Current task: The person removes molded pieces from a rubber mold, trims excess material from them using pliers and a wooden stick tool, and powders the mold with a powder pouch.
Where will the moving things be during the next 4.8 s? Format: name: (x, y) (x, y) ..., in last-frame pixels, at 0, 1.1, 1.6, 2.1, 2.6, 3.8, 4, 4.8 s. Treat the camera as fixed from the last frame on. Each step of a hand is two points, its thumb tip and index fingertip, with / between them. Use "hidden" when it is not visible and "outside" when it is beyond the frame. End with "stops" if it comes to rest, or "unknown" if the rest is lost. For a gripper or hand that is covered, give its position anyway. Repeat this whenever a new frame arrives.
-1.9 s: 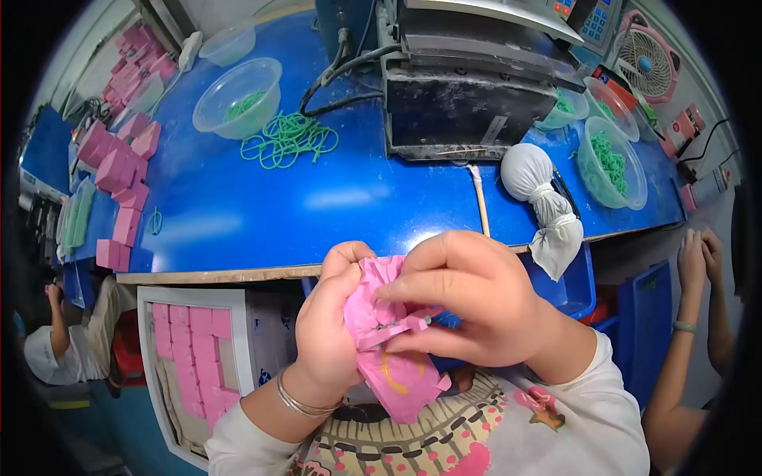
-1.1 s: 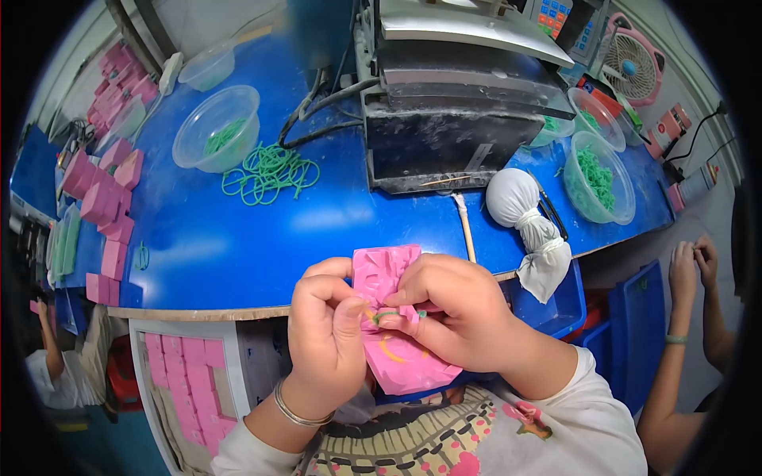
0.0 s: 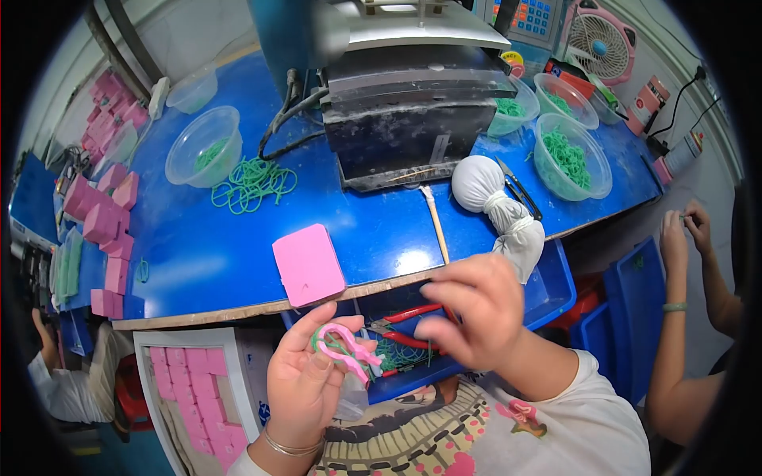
pink and yellow horseshoe mold insert: (345, 350) (324, 367) (322, 372) (319, 374) (324, 377) (327, 376) (328, 374) (326, 369)
green molded wax ring piece: (324, 342) (312, 356) (318, 354) (321, 354) (327, 356) (324, 354) (321, 351) (319, 348)
red-handled pliers: (402, 327) (384, 345) (378, 354) (381, 378) (375, 351) (371, 353) stops
left hand: (323, 351)/(328, 304) (312, 364)/(319, 334) (306, 357)/(328, 339) (300, 350)/(332, 348) (314, 359)/(331, 347) (318, 356)/(339, 341) (320, 357)/(342, 341) (320, 351)/(333, 329)
right hand: (419, 329)/(435, 291) (389, 361)/(402, 356) (389, 363)/(396, 382) (397, 379)/(417, 400) (382, 366)/(399, 356) (377, 371)/(397, 363) (380, 369)/(401, 357) (378, 375)/(402, 356)

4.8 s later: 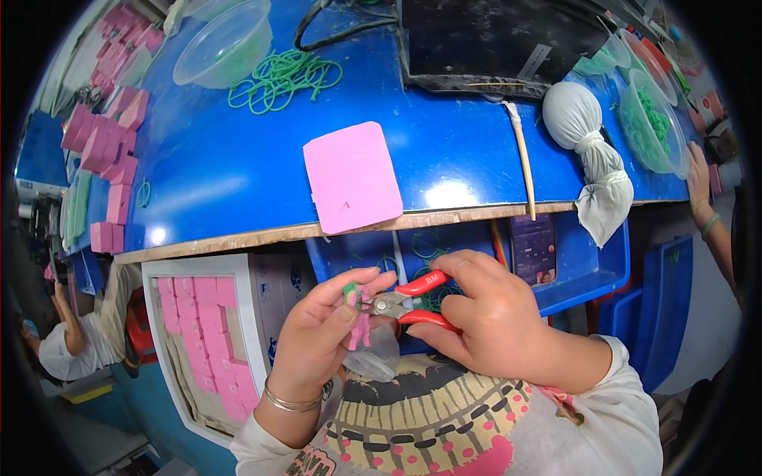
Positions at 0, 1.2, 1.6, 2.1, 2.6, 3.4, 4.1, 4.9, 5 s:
pink and yellow horseshoe mold insert: (358, 321) (398, 309) (403, 318) (418, 317) (416, 324) (413, 328) (402, 318) (409, 320) (426, 305)
green molded wax ring piece: (351, 292) (380, 306) (393, 308) (404, 311) (403, 325) (394, 339) (405, 310) (396, 314) (369, 312)
red-handled pliers: (413, 301) (443, 270) stops
left hand: (353, 298)/(372, 267) (385, 310)/(390, 297) (382, 312)/(382, 299) (399, 323)/(393, 308) (404, 340)/(401, 311) (393, 354)/(375, 316) (389, 321)/(385, 304) (371, 312)/(368, 306) (341, 312)/(339, 306)
right hand: (422, 333)/(454, 313) (428, 306)/(424, 285) (428, 311)/(415, 305) (419, 315)/(407, 301) (424, 334)/(416, 318) (432, 331)/(422, 320) (422, 316)/(410, 306) (416, 306)/(415, 300) (425, 297)/(422, 292)

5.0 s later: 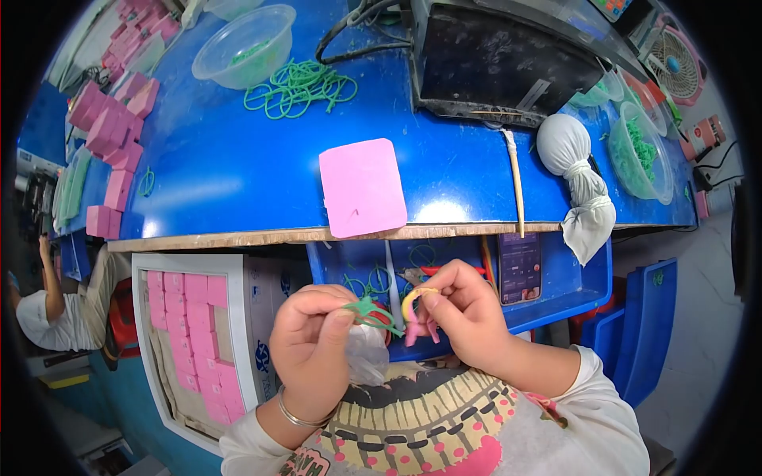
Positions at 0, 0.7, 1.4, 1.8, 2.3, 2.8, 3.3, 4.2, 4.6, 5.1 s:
pink and yellow horseshoe mold insert: (419, 312) (423, 141) stops
green molded wax ring piece: (370, 313) (381, 305) (399, 323) (404, 330) (401, 318) (404, 323) (404, 316) (404, 320) (401, 324) hidden
wooden stick tool: (516, 182) (516, 182) (514, 209) (457, 186) (541, 262) (461, 341) (505, 314) (528, 335) (507, 354) (497, 369)
left hand: (344, 311)/(342, 306) (368, 314)/(364, 288) (385, 316)/(393, 290) (386, 316)/(398, 307) (390, 321)/(392, 296) (403, 337)/(408, 306) (403, 330)/(407, 302) (407, 340)/(407, 310) (410, 342)/(407, 312) unknown
right hand: (420, 303)/(418, 298) (498, 220)/(520, 177) (570, 227)/(587, 217) (487, 215)/(496, 196) (482, 237)/(487, 227) (421, 337)/(423, 317) (472, 303)/(469, 269) (461, 340)/(470, 320) (433, 354)/(458, 334) (422, 357)/(445, 342)

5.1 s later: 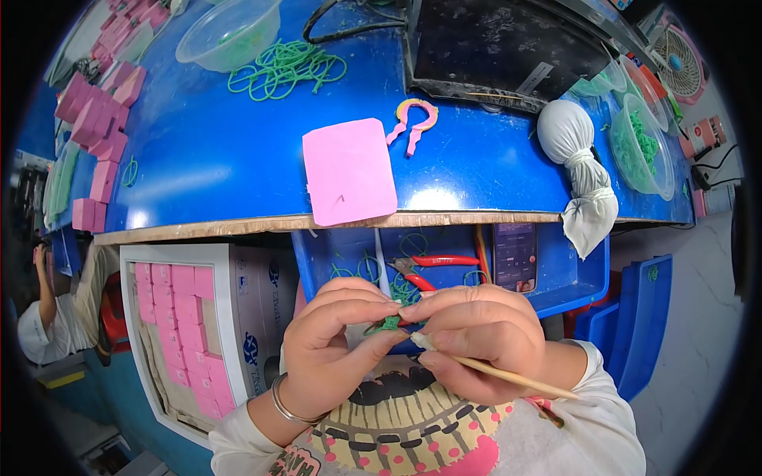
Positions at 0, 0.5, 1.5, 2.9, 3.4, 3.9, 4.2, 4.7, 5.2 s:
pink rubber mold: (349, 171) (349, 171) (349, 171) (349, 171) (353, 205) (423, 305) (428, 370) (372, 360) (330, 327)
wooden stick tool: (494, 370) (486, 382) (493, 362) (519, 187) (498, 181) stops
right hand: (413, 357)/(439, 342) (406, 361)/(429, 346) (431, 346)/(442, 338) (508, 220)/(523, 162) (448, 316)/(461, 249) (469, 255)/(423, 241) (440, 357)/(440, 330) (452, 387)/(447, 390) (574, 182)/(603, 167)

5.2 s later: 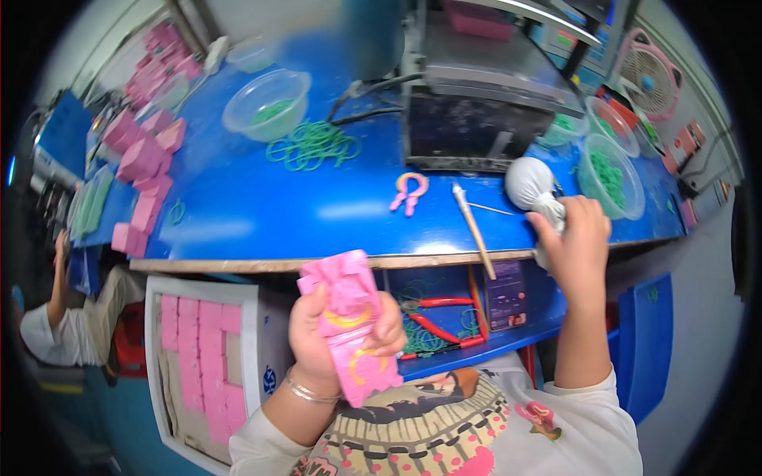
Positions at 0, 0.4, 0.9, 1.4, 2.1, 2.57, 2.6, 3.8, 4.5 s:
pink rubber mold: (350, 326) (360, 293) (346, 310) (350, 310) (343, 329) (332, 331) (332, 331) (383, 343) (391, 339)
pink and yellow horseshoe mold insert: (410, 190) (410, 190) (410, 190) (410, 190) (410, 190) (399, 208) (397, 215) (379, 322) (388, 321)
white cloth powder pouch: (537, 200) (382, 341) (462, 352) (524, 327) (555, 201) (558, 214) stops
left hand: (307, 275)/(377, 321) (308, 267)/(376, 275) (291, 265)/(355, 271) (296, 257)/(364, 260) (279, 272)/(368, 305) (284, 281)/(345, 280) (282, 282)/(349, 284) (344, 292)/(389, 296) (386, 329)/(383, 305)
right hand: (540, 221)/(563, 204) (407, 369)/(416, 327) (426, 389)/(428, 349) (468, 390)/(470, 319) (565, 208)/(577, 211) (417, 218)/(420, 212) (418, 221)/(420, 215) (386, 319)/(387, 298) (405, 336)/(405, 303)

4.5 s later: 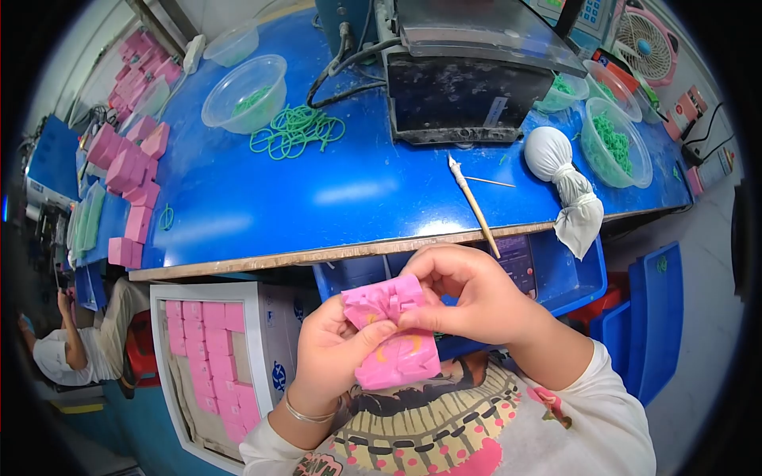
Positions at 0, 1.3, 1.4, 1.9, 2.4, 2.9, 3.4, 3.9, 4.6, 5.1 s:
pink rubber mold: (391, 332) (407, 324) (406, 326) (404, 326) (392, 297) (402, 301) (398, 306) (467, 320) (280, 329) (170, 289)
clear sliding machine tray: (482, 32) (482, 32) (482, 32) (482, 32) (482, 32) (482, 32) (482, 32) (482, 32) (482, 32) (514, 156)
pink rubber mold: outside outside outside outside outside outside outside outside outside (507, 61)
left hand: (384, 322)/(380, 296) (387, 325)/(386, 294) (382, 321)/(379, 291) (381, 322)/(375, 291) (368, 312)/(365, 276) (389, 316)/(376, 279) (399, 331)/(372, 303) (454, 387)/(417, 275) (339, 354)/(285, 241) (220, 309)/(137, 244)
right hand: (405, 328)/(402, 293) (412, 321)/(411, 297) (412, 322)/(408, 298) (420, 310)/(409, 285) (430, 287)/(409, 265) (411, 314)/(418, 275) (413, 321)/(428, 282) (447, 244)/(432, 294) (579, 66)/(492, 85) (615, 250)/(545, 170)

